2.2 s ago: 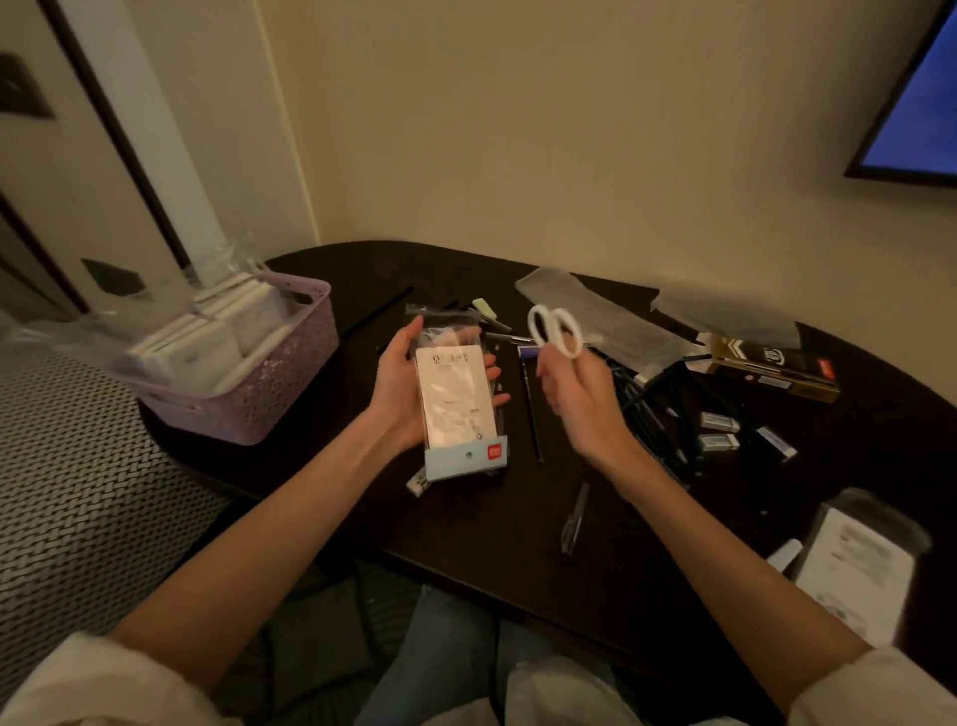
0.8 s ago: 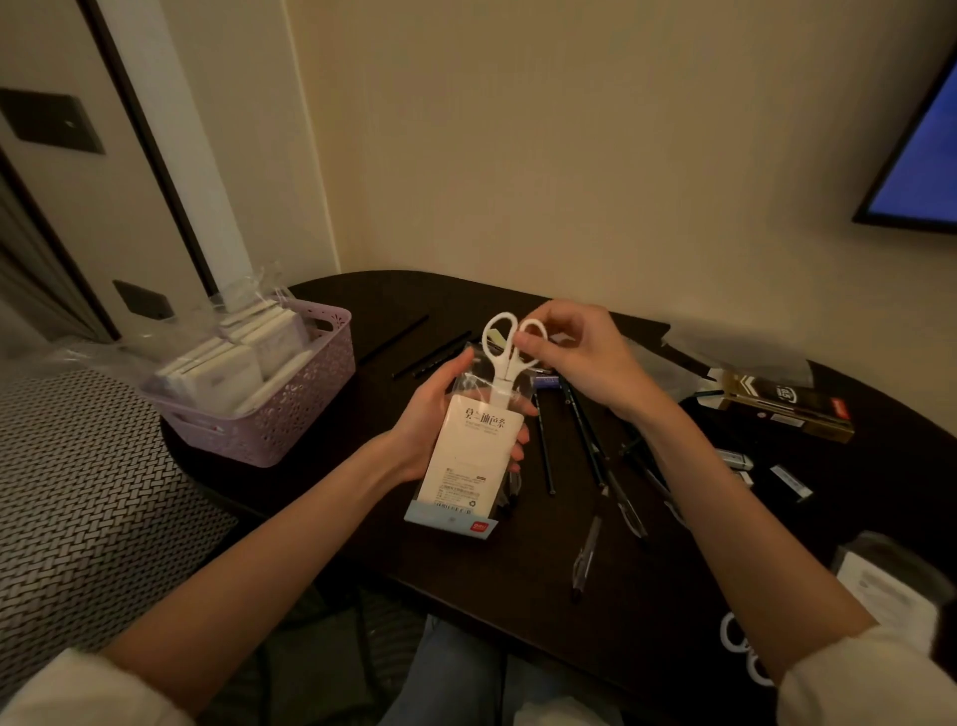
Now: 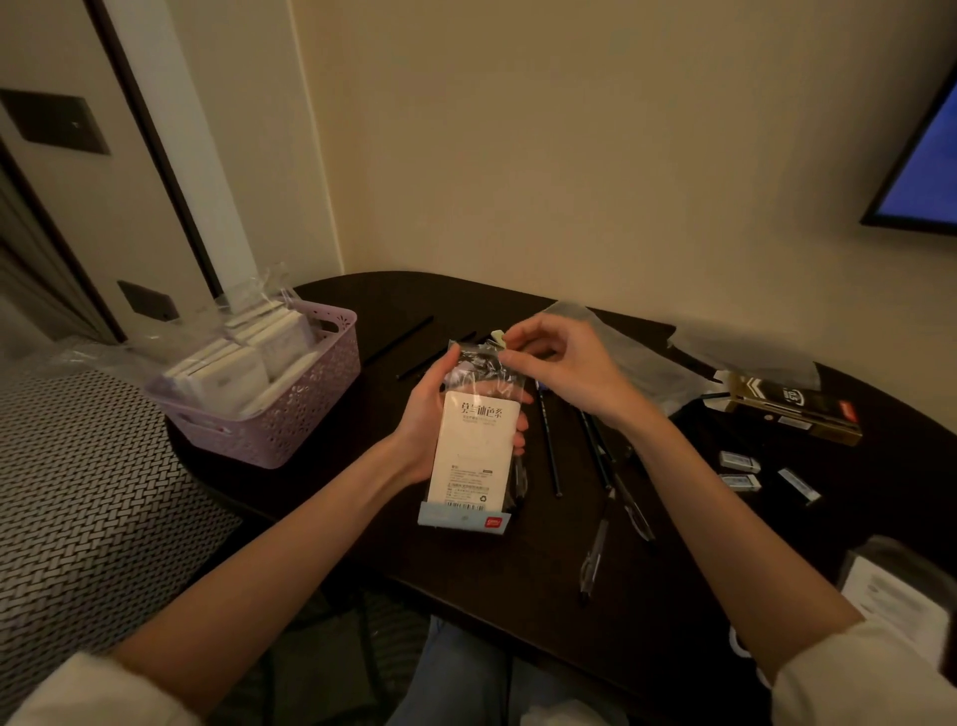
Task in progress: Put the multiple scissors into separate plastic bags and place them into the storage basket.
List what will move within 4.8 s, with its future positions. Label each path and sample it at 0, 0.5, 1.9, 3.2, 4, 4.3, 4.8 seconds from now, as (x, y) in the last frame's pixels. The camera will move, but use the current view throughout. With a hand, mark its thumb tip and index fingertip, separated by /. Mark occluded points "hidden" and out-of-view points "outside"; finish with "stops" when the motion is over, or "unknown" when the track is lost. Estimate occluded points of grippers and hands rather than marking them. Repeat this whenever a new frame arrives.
white scissors: hidden hidden hidden hidden (301, 360) (284, 375) (285, 372)
clear scissors bag with white card and blue header: (474, 445) (434, 420) (417, 424) (267, 376) (282, 375) (275, 384) (276, 385)
left hand: (466, 347)/(532, 400) (434, 402)/(450, 399) (414, 365)/(415, 368) (290, 296)/(307, 299) (292, 378)/(287, 380) (265, 400)/(271, 399) (262, 397)/(272, 395)
right hand: (500, 355)/(501, 339) (467, 337)/(465, 335) (441, 376)/(446, 368) (345, 331)/(341, 315) (317, 329)/(311, 334) (308, 346)/(305, 350) (318, 339)/(310, 345)

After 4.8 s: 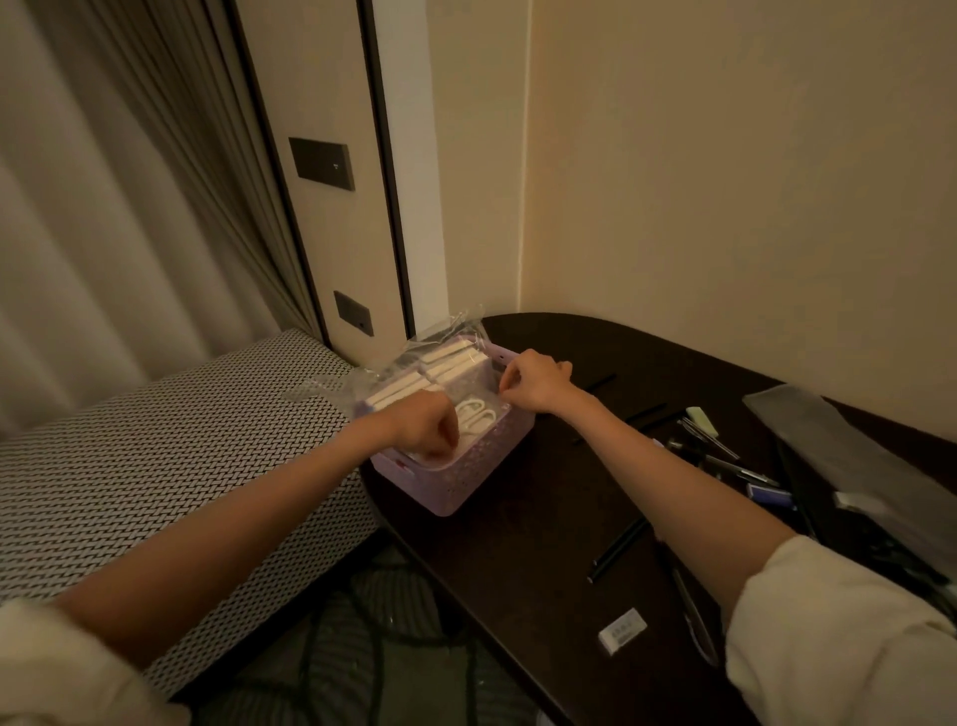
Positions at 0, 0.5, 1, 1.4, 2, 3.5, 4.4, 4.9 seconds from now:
pale blue scissors: outside outside outside outside outside outside outside (886, 691)
clear scissors bag with white barcode card: hidden hidden outside outside outside (948, 705) (689, 577) (643, 532)
left hand: (446, 444)/(454, 442) (605, 455)/(608, 431) (908, 661)/(927, 631) outside outside (894, 675)/(894, 651) (664, 532)/(656, 511) (684, 529)/(602, 479)
right hand: (505, 391)/(496, 396) (709, 479)/(719, 444) outside outside outside outside (781, 613)/(743, 592) (791, 622)/(759, 570)

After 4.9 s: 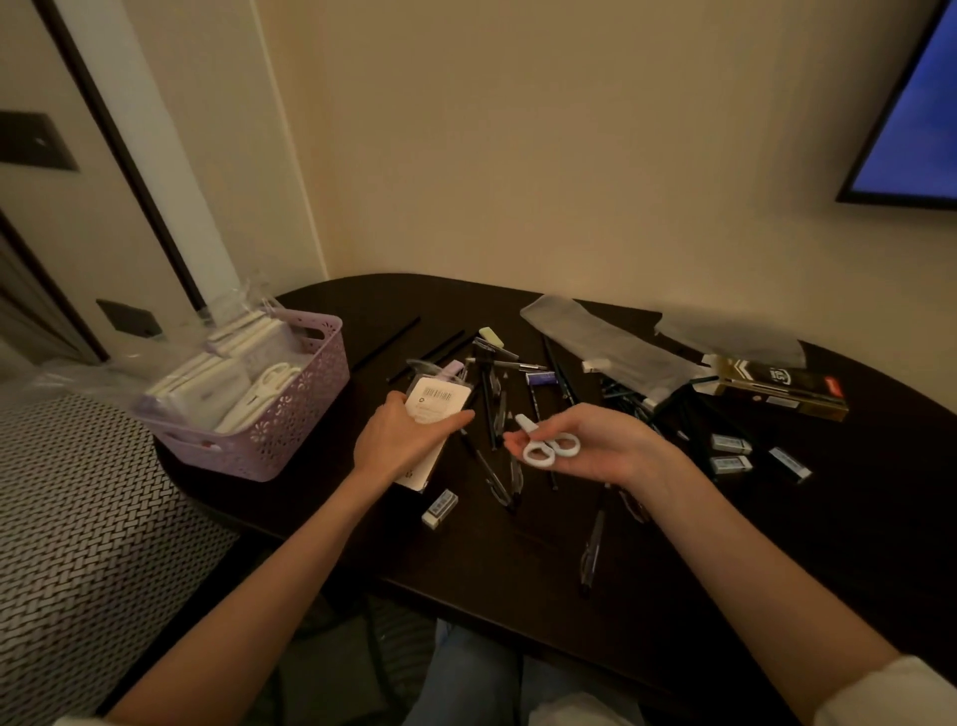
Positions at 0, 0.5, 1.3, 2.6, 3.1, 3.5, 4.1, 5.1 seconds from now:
pale blue scissors: (544, 442) (508, 429) (503, 374) (444, 356) (447, 369) hidden hidden hidden
clear scissors bag with white barcode card: (431, 421) (431, 416) (446, 415) (441, 394) (420, 394) (428, 405) (428, 425) (450, 440)
left hand: (467, 411)/(406, 398) (444, 451)/(409, 379) (454, 451)/(430, 376) (474, 414)/(430, 368) (457, 412)/(410, 376) (450, 407)/(426, 374) (404, 370)/(409, 360) (413, 353)/(422, 378)
right hand: (530, 442)/(519, 422) (489, 438)/(493, 416) (496, 362)/(500, 344) (437, 348)/(437, 350) (438, 328)/(451, 306) (445, 348)/(442, 353) (440, 368)/(432, 353) (458, 375)/(458, 374)

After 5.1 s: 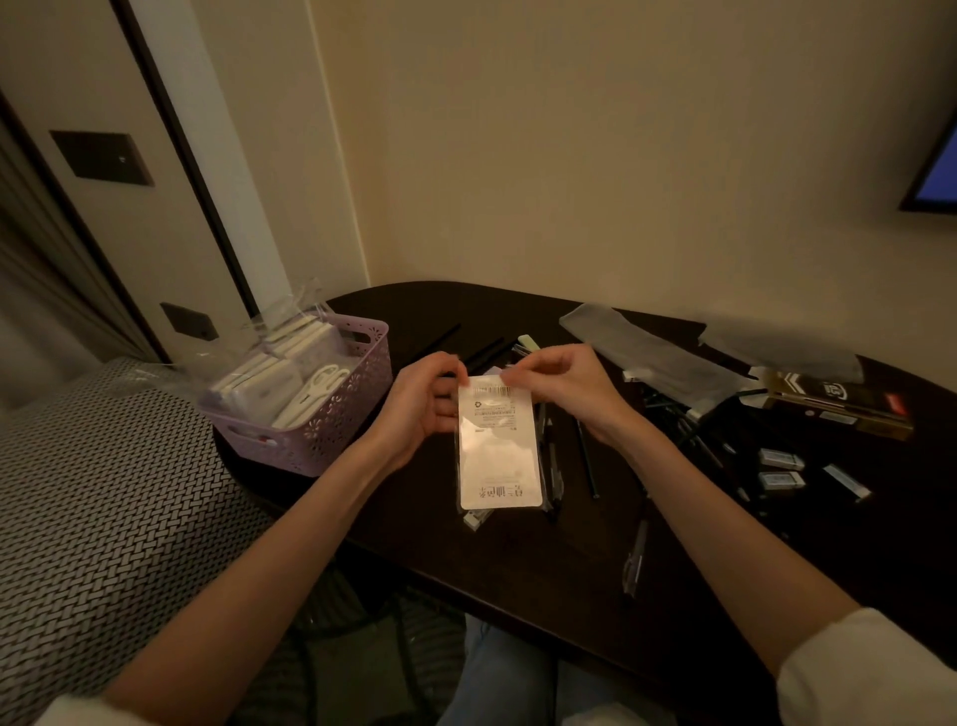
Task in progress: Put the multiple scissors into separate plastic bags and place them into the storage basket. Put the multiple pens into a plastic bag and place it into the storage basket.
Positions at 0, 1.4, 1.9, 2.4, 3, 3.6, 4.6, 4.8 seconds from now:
clear scissors bag with white barcode card: (498, 442) (336, 329) (326, 380) (322, 388) (305, 399) stops
long frosted plastic bag: (653, 359) (653, 359) (653, 359) (653, 359) (653, 359) (655, 354) (580, 357) (568, 366)
left hand: (461, 357)/(470, 381) (326, 279)/(316, 265) (312, 350)/(315, 368) (315, 397)/(321, 386) (438, 366)/(436, 336) (577, 389)/(582, 360) (514, 319)/(507, 316) (503, 315)/(497, 310)
right hand: (504, 379)/(504, 378) (374, 298)/(390, 284) (381, 371)/(376, 338) (386, 418)/(371, 364) (534, 408)/(533, 366) (706, 408)/(722, 368) (686, 410)/(684, 397) (654, 437)/(648, 386)

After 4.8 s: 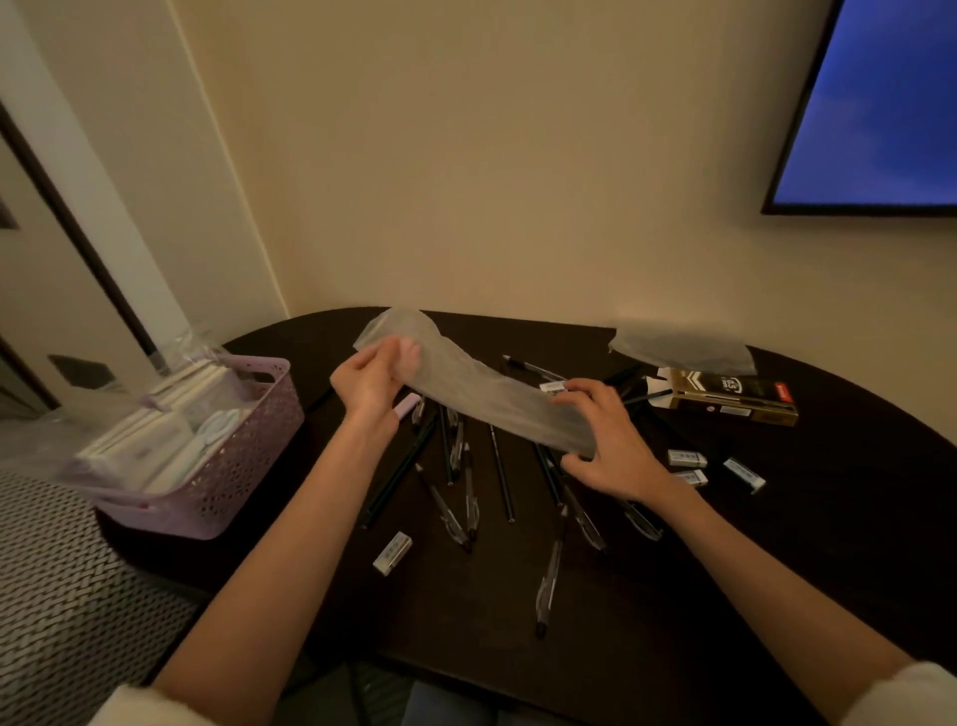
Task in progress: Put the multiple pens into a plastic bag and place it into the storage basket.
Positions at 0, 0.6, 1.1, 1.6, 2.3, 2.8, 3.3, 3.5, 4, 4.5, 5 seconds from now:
long frosted plastic bag: (476, 388) (309, 386) (165, 507) (193, 570) (269, 604) (293, 610) (293, 582) (294, 557) (305, 580) (301, 571) (312, 570)
pair of dark green pencils: (399, 470) (399, 470) (381, 496) (373, 493) (427, 352) (420, 389) (383, 401) hidden hidden hidden hidden
dark green pencil: (446, 445) (446, 445) (446, 445) (446, 445) (446, 445) (446, 445) (446, 445) (446, 445) (446, 445) (435, 419) (425, 325)
left hand: (398, 344)/(393, 339) (234, 265)/(216, 284) (244, 394)/(203, 394) (282, 431)/(265, 385) (318, 444)/(316, 441) (331, 428)/(340, 453) (335, 438)/(322, 419) (334, 430)/(321, 410) (346, 435)/(338, 418) (337, 424)/(341, 407) (360, 418)/(357, 402)
right hand: (559, 453)/(552, 402) (471, 449)/(458, 418) (389, 483)/(368, 476) (379, 484)/(357, 477) (438, 347)/(422, 342) (400, 397)/(390, 400) (359, 428)/(356, 427) (363, 410)/(359, 414) (434, 438)/(436, 441) (430, 431)/(446, 421) (405, 342)/(401, 349)

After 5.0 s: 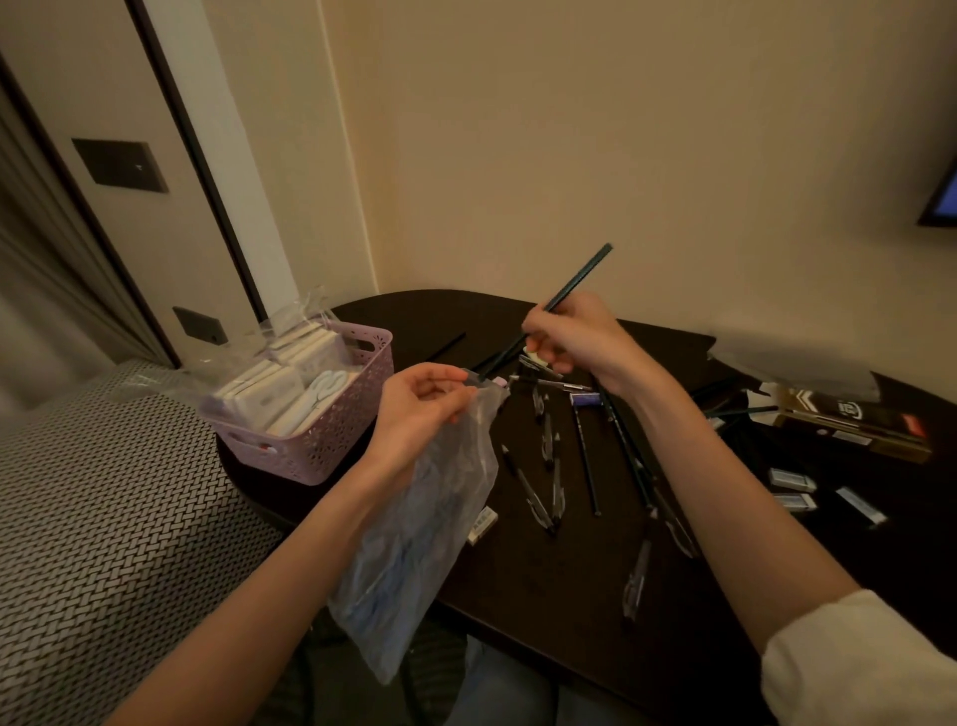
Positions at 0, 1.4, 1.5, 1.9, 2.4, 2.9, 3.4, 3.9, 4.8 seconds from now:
long frosted plastic bag: (420, 527) (426, 529) (426, 527) (427, 526) (428, 522) (457, 418) (481, 409) (473, 424) (470, 419)
dark green pencil: (585, 457) (595, 322) (572, 323) (526, 375) hidden hidden hidden hidden hidden
small bunch of dark pencils: (628, 446) (628, 446) (628, 446) (628, 446) (628, 446) (628, 446) (628, 446) (636, 428) (619, 405)
left hand: (473, 392)/(471, 377) (485, 398)/(487, 378) (485, 397)/(487, 376) (480, 389)/(484, 368) (467, 378)/(470, 359) (493, 301)/(505, 281) (508, 353)/(528, 350) (513, 370)/(537, 365) (506, 363)/(524, 357)
right hand: (523, 324)/(519, 331) (610, 303)/(623, 297) (590, 303)/(597, 294) (525, 349)/(516, 386) (499, 395)/(500, 389) (471, 431)/(465, 395) (520, 447)/(507, 424) (616, 444)/(632, 446) (616, 423)/(630, 424)

